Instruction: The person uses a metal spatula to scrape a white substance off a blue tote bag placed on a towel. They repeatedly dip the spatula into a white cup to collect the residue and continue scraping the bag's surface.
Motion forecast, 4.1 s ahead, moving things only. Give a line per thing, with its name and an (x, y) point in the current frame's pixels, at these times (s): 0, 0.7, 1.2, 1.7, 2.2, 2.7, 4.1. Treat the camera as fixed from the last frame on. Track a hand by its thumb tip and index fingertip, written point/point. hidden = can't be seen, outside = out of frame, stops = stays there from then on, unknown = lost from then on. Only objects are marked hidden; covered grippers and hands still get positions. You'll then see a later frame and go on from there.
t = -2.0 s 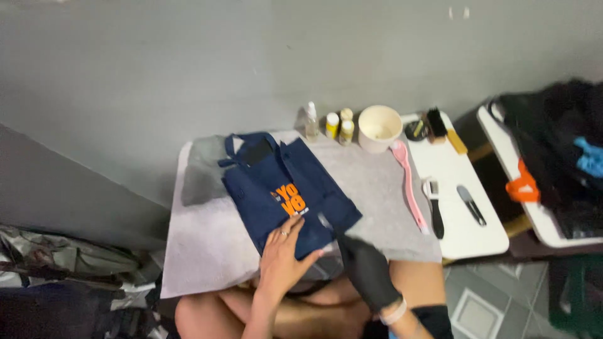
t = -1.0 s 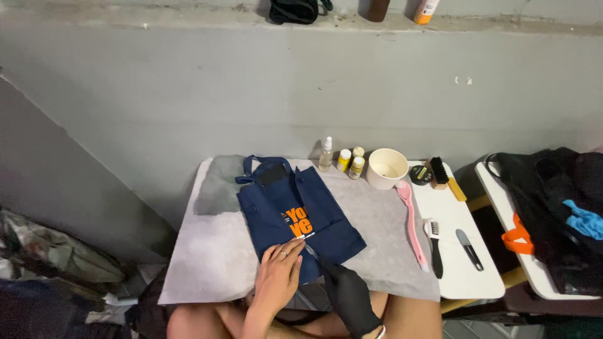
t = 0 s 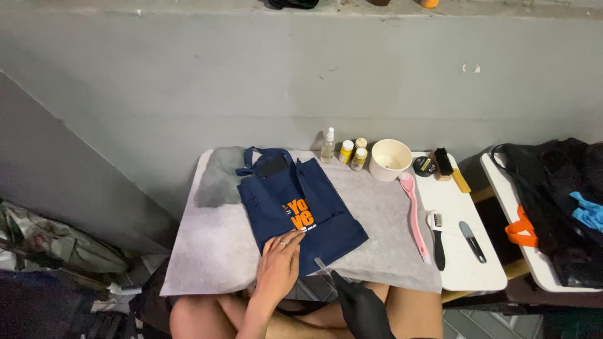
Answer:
small toothbrush-like scraping tool: (328, 271) (320, 266) (322, 274) (318, 269) (311, 263) (307, 259) (311, 279)
left hand: (297, 247)/(305, 234) (292, 248)/(303, 234) (293, 246)/(304, 234) (280, 265)/(284, 248) stops
right hand: (343, 292)/(334, 273) (331, 285)/(323, 269) (335, 295)/(326, 274) (332, 294)/(323, 271) (321, 282)/(314, 261) (316, 275)/(308, 264) (327, 299)/(314, 278)

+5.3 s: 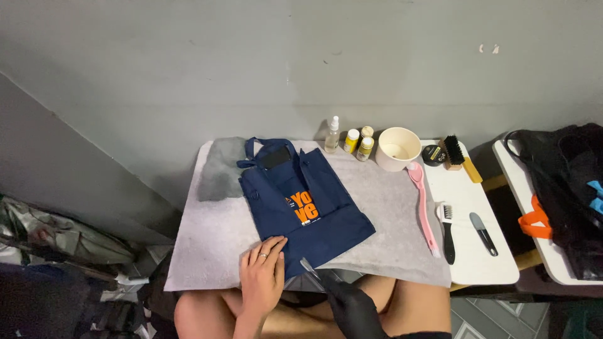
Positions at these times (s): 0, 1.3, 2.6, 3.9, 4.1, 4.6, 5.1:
small toothbrush-like scraping tool: (316, 274) (327, 284) (311, 271) (317, 280) (401, 213) (399, 147) (342, 252)
left hand: (280, 254)/(287, 240) (278, 255)/(286, 239) (282, 275)/(285, 281) (275, 280)/(276, 286) (275, 278)/(276, 282) (278, 276)/(283, 272) (279, 277)/(282, 260)
right hand: (333, 297)/(321, 273) (330, 296)/(317, 274) (323, 285)/(316, 271) (330, 297)/(329, 299) (399, 212)/(405, 224) (416, 151)/(413, 151) (349, 266)/(349, 258)

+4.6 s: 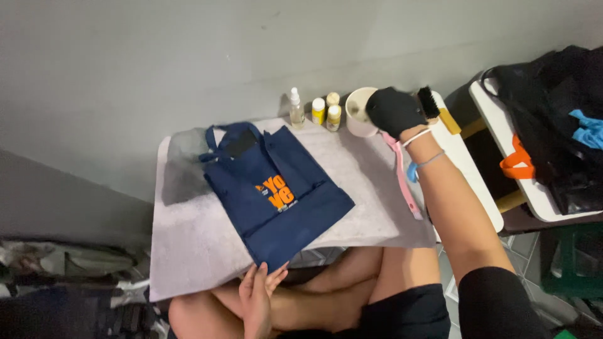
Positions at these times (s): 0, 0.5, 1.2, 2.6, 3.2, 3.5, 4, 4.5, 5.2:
small toothbrush-like scraping tool: (366, 107) (321, 230) (316, 249) (320, 236) (292, 249) (281, 257) (287, 240) (369, 106) (337, 199)
left hand: (263, 265)/(269, 259) (264, 266)/(266, 248) stops
right hand: (383, 109)/(380, 109) (330, 244)/(329, 235) (327, 264)/(321, 256) (325, 251)/(323, 242) (302, 260)/(298, 257) (292, 267)/(288, 263) (293, 247)/(288, 237) (387, 105)/(389, 105) (352, 211)/(347, 205)

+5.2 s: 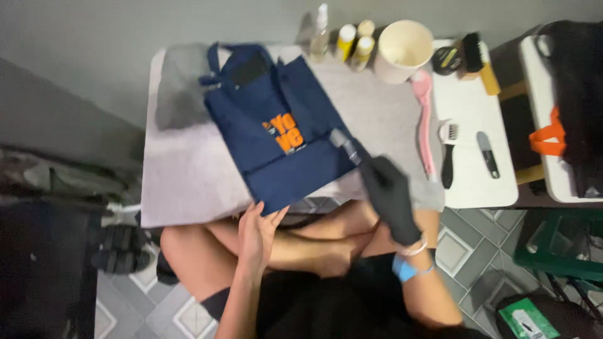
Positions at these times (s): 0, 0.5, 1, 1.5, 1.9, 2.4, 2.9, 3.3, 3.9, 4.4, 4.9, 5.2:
small toothbrush-like scraping tool: (352, 153) (300, 215) (306, 210) (291, 209) (282, 209) (285, 199) (350, 141) (407, 51) (350, 148) (286, 194) (270, 197) (273, 188)
left hand: (261, 205)/(265, 190) (260, 206)/(266, 191) (260, 205)/(267, 191) (256, 204)/(268, 189) (257, 205)/(267, 189) (255, 205)/(266, 188) (254, 201)/(266, 185) (260, 206)/(266, 192) (259, 199)/(266, 185) (249, 200)/(262, 181) stops
right hand: (366, 168)/(362, 162) (304, 228)/(301, 220) (311, 221)/(310, 214) (296, 222)/(296, 214) (293, 219)/(289, 212) (297, 210)/(294, 201) (359, 152)/(359, 137) (436, 45)/(433, 50) (365, 163)/(361, 158) (295, 205)/(290, 196) (278, 203)/(273, 196) (283, 195)/(277, 186)

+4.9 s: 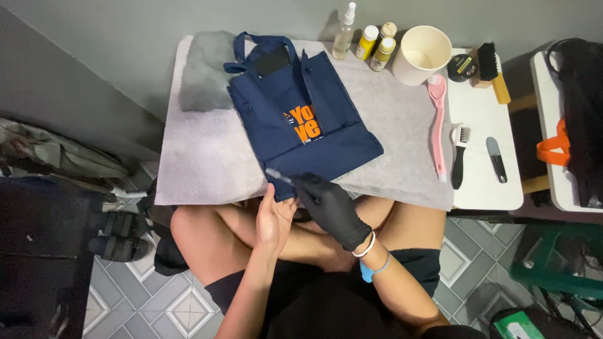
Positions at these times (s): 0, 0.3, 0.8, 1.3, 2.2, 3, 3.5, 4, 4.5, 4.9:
small toothbrush-like scraping tool: (288, 181) (292, 173) (306, 185) (320, 180) (334, 183) (324, 180) (342, 165) (343, 162) (330, 167) (334, 167)
left hand: (270, 184)/(283, 167) (269, 183)/(282, 166) (272, 184)/(284, 168) (272, 185)/(283, 169) (278, 188)/(285, 170) (269, 184)/(270, 170) (297, 157)/(296, 149) (295, 153)/(293, 151) stops
right hand: (297, 187)/(291, 180) (301, 180)/(295, 172) (313, 192)/(310, 186) (330, 187)/(327, 179) (341, 198)/(340, 193) (330, 193)/(328, 181) (350, 176)/(349, 167) (349, 176)/(350, 163) (335, 179)/(333, 174) (339, 177)/(338, 171)

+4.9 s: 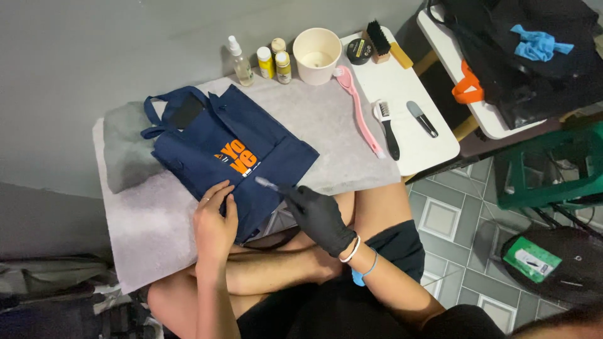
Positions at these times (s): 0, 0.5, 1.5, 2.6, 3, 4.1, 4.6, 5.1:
small toothbrush-like scraping tool: (276, 188) (277, 188) (288, 168) (303, 145) (296, 154) (280, 155) (281, 154) (295, 137)
left hand: (230, 195)/(234, 188) (231, 196)/(238, 194) (253, 200)/(235, 187) (253, 201)/(237, 191) (253, 198)/(231, 182) (215, 159)/(199, 143) (235, 126)/(226, 102) (240, 131)/(213, 109)
right hand: (284, 196)/(282, 191) (286, 199)/(285, 197) (294, 181)/(292, 172) (310, 161)/(306, 150) (305, 166)/(305, 158) (287, 163)/(285, 157) (288, 160)/(288, 154) (302, 147)/(301, 138)

